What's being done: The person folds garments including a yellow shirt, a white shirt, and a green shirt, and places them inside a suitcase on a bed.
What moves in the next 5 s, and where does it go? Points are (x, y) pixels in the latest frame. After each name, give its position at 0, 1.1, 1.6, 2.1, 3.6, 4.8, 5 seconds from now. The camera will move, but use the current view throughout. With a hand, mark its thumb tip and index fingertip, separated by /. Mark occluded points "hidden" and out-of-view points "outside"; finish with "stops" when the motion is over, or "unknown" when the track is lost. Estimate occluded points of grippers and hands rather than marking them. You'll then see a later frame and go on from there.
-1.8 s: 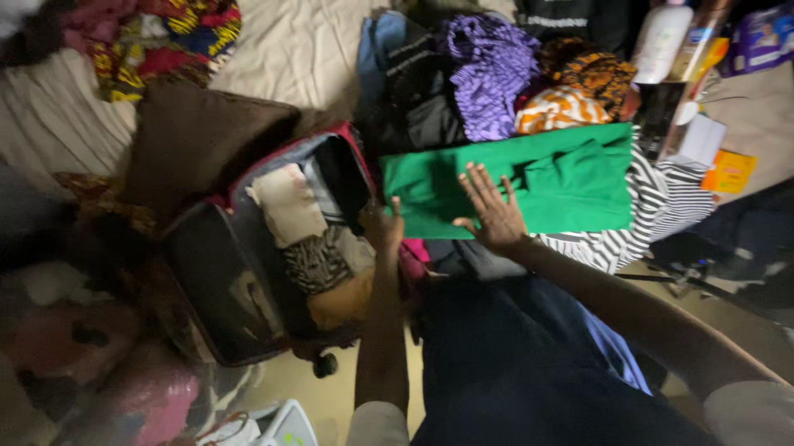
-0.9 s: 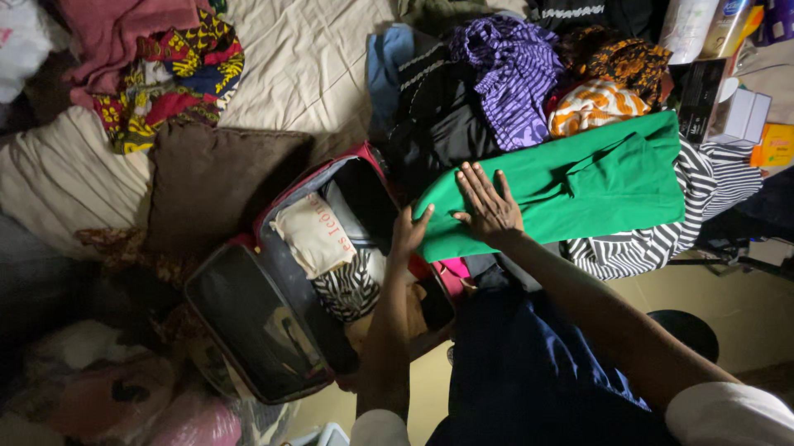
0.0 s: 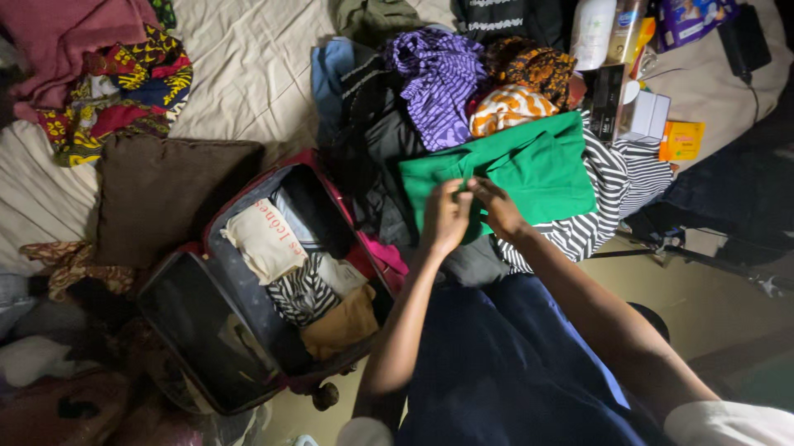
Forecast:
green shirt: (502, 177) (503, 176) (510, 176) (524, 175) (544, 170) (283, 263) (256, 245)
left hand: (464, 196)/(453, 183) (426, 189)/(423, 191) (433, 192)/(432, 186) (470, 188)/(461, 183) (566, 219)/(551, 187) (250, 280)/(236, 275) (222, 264)/(203, 263)
right hand: (481, 179)/(468, 180) (460, 213)/(465, 184) (482, 210)/(491, 177) (497, 195)/(510, 161) (573, 174)/(535, 172) (285, 257)/(284, 244) (266, 238)/(264, 228)

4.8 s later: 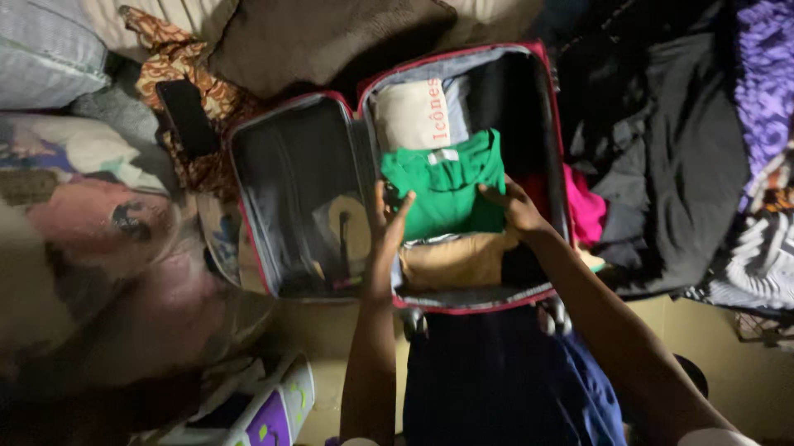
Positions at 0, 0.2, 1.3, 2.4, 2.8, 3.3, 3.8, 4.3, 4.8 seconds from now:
green shirt: (447, 188) (419, 149) (424, 129) (431, 137) stops
orange and white patterned garment: outside outside outside outside outside (742, 169) (760, 114) outside (722, 202)
left hand: (415, 192)/(391, 176) (387, 155)/(361, 143) (405, 114)/(382, 98) (672, 413)/(641, 352) outside outside/(769, 199) outside (776, 215)/(762, 166) (724, 201)/(732, 163)
right hand: (482, 187)/(476, 169) (457, 150)/(451, 135) (417, 140)/(416, 100) (703, 212)/(750, 184) outside outside outside outside outside

